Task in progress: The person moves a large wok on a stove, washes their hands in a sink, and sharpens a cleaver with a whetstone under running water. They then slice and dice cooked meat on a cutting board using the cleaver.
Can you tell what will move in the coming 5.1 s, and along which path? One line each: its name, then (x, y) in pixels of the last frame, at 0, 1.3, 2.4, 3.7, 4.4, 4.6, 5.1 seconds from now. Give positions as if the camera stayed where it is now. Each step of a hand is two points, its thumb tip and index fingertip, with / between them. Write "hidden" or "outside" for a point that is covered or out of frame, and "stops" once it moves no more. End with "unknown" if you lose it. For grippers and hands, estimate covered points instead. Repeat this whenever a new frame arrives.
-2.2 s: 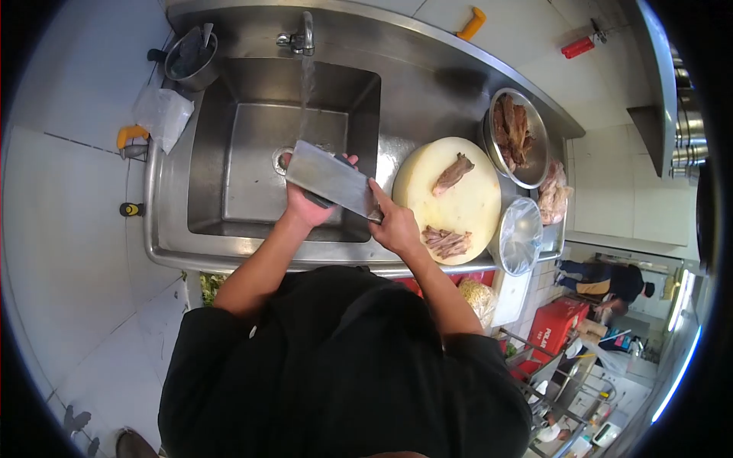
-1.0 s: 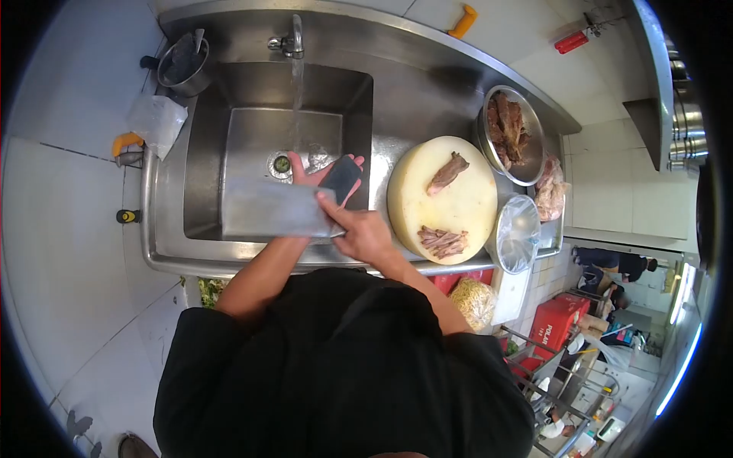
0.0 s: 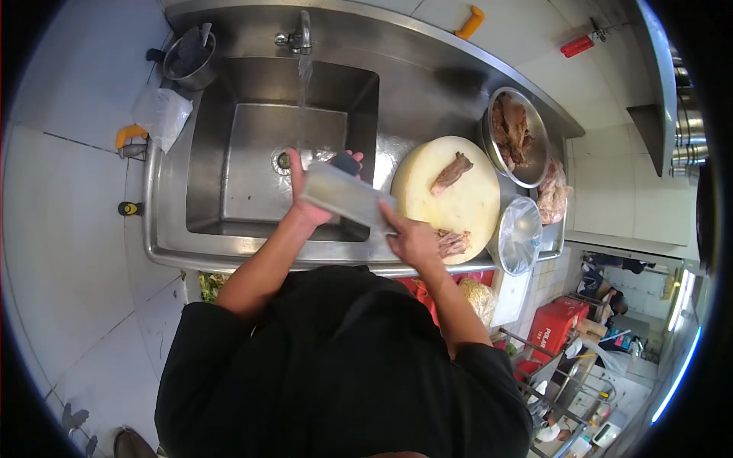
steel cleaver with wooden handle: (348, 196) (359, 198) (336, 208) (371, 201) (373, 201) (343, 210) (379, 198)
dark gray whetstone: (342, 165) (344, 165) (348, 176) (330, 189) (333, 189) (353, 176) (337, 186)
left hand: (284, 150)/(349, 154) (286, 149)/(354, 154) (293, 149)/(359, 159) stops
right hand: (389, 237)/(381, 201) (400, 243)/(391, 207) (380, 248)/(370, 210) (405, 244)/(398, 211) (405, 245)/(400, 210) (387, 246)/(380, 211) (408, 242)/(402, 208)

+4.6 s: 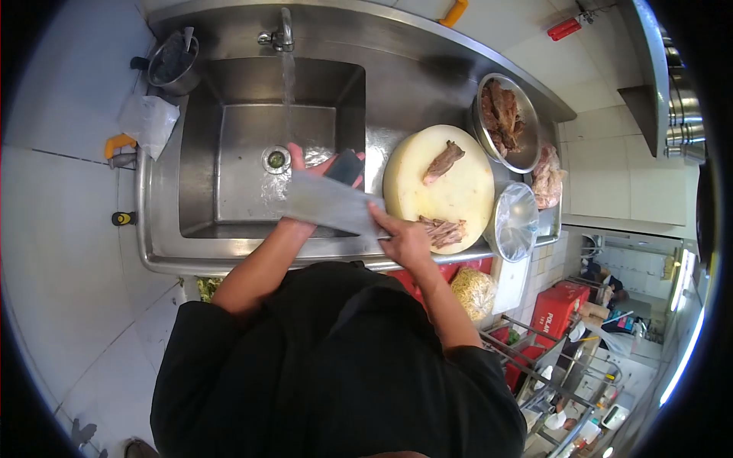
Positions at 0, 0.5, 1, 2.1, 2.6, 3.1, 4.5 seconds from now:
steel cleaver with wooden handle: (334, 205) (370, 191) (329, 204) (317, 193) (291, 218) (348, 207) (365, 112)
dark gray whetstone: (342, 171) (326, 181) (346, 174) (354, 175) (350, 181) (333, 175) (284, 119)
left hand: (285, 144)/(351, 154) (282, 146)/(349, 151) (292, 145)/(356, 154) (299, 149)/(362, 158) (297, 148)/(362, 156) (284, 144)/(348, 148) (277, 105)/(285, 105)
right hand: (381, 239)/(371, 204) (403, 233)/(395, 200) (381, 241)/(371, 208) (362, 233)/(349, 196) (349, 239)/(330, 205) (350, 219)/(348, 186) (374, 155)/(377, 155)

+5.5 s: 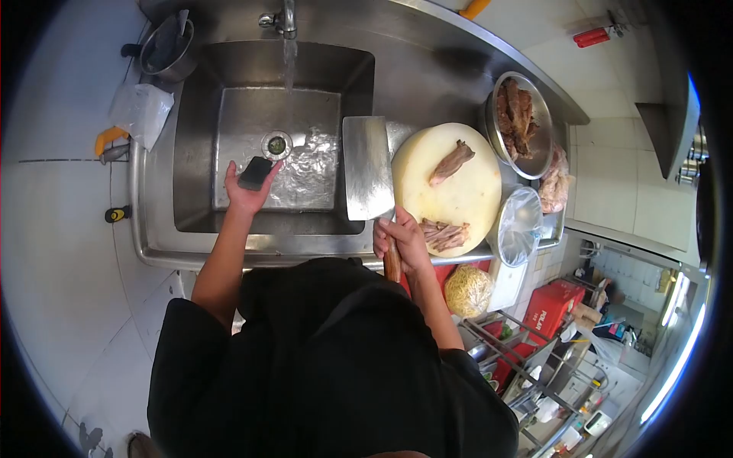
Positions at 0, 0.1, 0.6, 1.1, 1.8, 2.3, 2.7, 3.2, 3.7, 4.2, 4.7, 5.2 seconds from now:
steel cleaver with wooden handle: (368, 171) (367, 170) (332, 184) (335, 193) (343, 194) (323, 199) (301, 204) (348, 190) (326, 196) (321, 200) (339, 181) (290, 200)
dark gray whetstone: (254, 173) (260, 171) (281, 172) (290, 174) (295, 175) (326, 164) (330, 173) (300, 174) (328, 164) (321, 164) (306, 190) (340, 173)
left hand: (231, 162)/(263, 157) (235, 158)/(268, 153) (247, 138)/(313, 137) (243, 149)/(316, 146) (243, 150)/(321, 147) (263, 147)/(334, 149) (270, 144)/(340, 151) (247, 148)/(323, 145) (266, 147)/(333, 151) (254, 143)/(329, 144) (256, 148)/(331, 144) (282, 147)/(347, 152)
right hand: (381, 219)/(385, 218) (380, 221)/(383, 218) (381, 235)/(381, 186) (382, 238)/(374, 192) (389, 239)/(379, 196) (377, 242)/(363, 199) (367, 244)/(350, 201) (393, 235)/(384, 193) (377, 240)/(363, 201) (371, 238)/(359, 198) (378, 226)/(366, 185) (347, 236)/(330, 194)

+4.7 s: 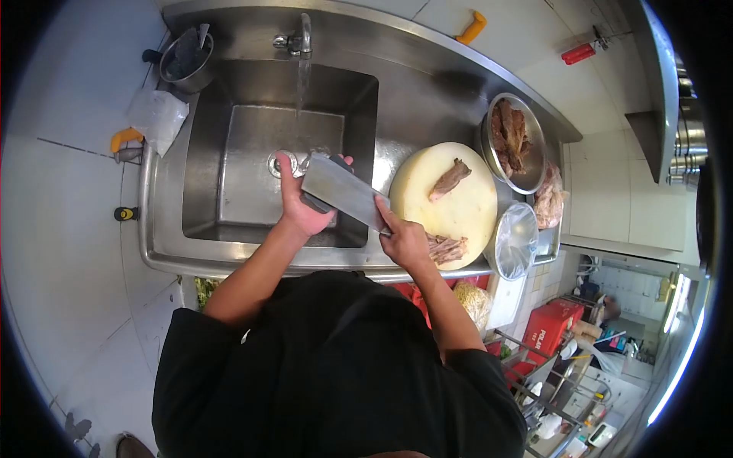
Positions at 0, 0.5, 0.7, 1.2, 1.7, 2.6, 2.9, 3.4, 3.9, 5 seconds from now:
steel cleaver with wooden handle: (346, 192) (301, 206) (291, 186) (381, 144) (382, 151) (359, 182) (385, 137) (386, 111) (298, 103) (402, 216)
dark gray whetstone: (317, 197) (348, 184) (333, 176) (341, 168) (343, 165) (318, 161) (347, 175) (275, 187) (168, 188) hidden
chrome faucet handle: (281, 41) (281, 41) (281, 41) (281, 41) (281, 41) (281, 41) (281, 41) (281, 41) (281, 41) (266, 45)
left hand: (273, 155)/(341, 156) (295, 157)/(355, 165) (280, 149)/(344, 151) (291, 133)/(362, 137) (294, 130)/(363, 133) (281, 125)/(354, 126) (305, 137)/(372, 144) (233, 165)/(298, 156) (172, 201)/(165, 175) (270, 33)/(272, 39)
right hand: (382, 236)/(371, 195) (353, 243)/(339, 202) (344, 233)/(340, 200) (385, 182)/(389, 195) (382, 190)/(385, 199) (363, 222)/(367, 228) (382, 175)/(384, 186) (380, 140)/(387, 146) (325, 136)/(318, 123) (405, 257)/(408, 241)

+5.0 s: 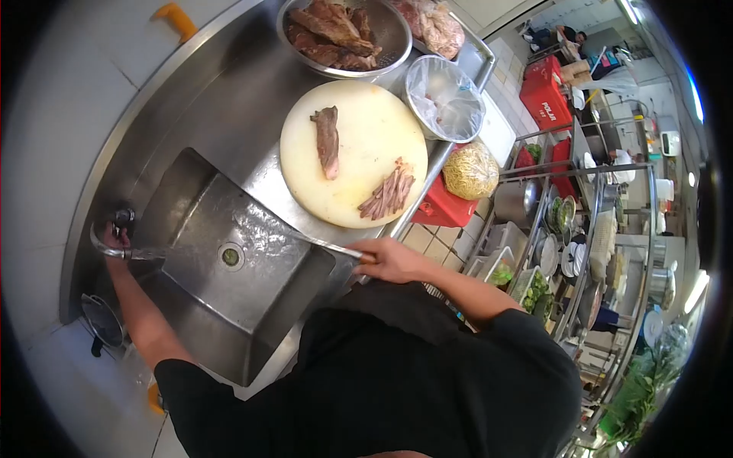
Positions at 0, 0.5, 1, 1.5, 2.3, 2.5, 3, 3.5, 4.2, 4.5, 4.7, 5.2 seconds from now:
steel cleaver with wooden handle: (321, 243) (462, 179) (453, 173) (454, 162) (435, 162) (427, 171) (432, 179) (427, 173) (432, 183) (406, 171) (423, 181) (417, 172)
slab of cooked meat: (326, 141) (326, 141) (326, 141) (318, 123) (309, 133) stops
left hand: (107, 221)/(114, 219) (117, 234)/(117, 230) (256, 221)/(241, 220) (322, 141)/(315, 122) (411, 199)/(397, 177) (416, 190)/(410, 173) (415, 188)/(414, 178) (413, 187)/(412, 179) (412, 191)/(410, 183) (409, 192)/(406, 186) stops
right hand: (359, 272)/(350, 249) (467, 226)/(467, 216) (461, 221)/(462, 201) (477, 195)/(470, 179) (473, 199)/(461, 186) (466, 206)/(454, 194) (473, 197)/(462, 199) (467, 193)/(458, 197) (470, 197)/(461, 199) (448, 186)/(440, 191) (464, 197)/(456, 202) (460, 185)/(459, 199)

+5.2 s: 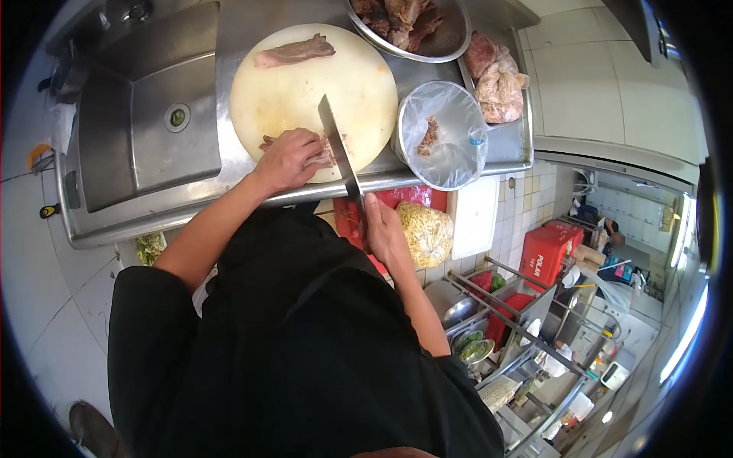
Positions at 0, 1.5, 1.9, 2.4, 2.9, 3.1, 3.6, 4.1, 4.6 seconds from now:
steel cleaver with wooden handle: (339, 147) (331, 172) (324, 143) (317, 145) (322, 167) (310, 146) (312, 158) (314, 171) (308, 163)
left hand: (316, 166)/(319, 152) (307, 164)/(309, 153) (308, 163)/(309, 152) (304, 164)/(305, 154) (303, 163)/(303, 153) (303, 161)/(304, 151) (298, 162)/(300, 151) (291, 162)/(292, 152) (291, 161)/(291, 150)
right hand: (368, 196)/(359, 214) (355, 220)/(350, 224) (350, 193)/(345, 201) (344, 188)/(337, 205) (350, 217)/(345, 224) (332, 194)/(331, 197) (334, 206)/(330, 211) (339, 222)/(337, 224) (334, 214)/(331, 223)

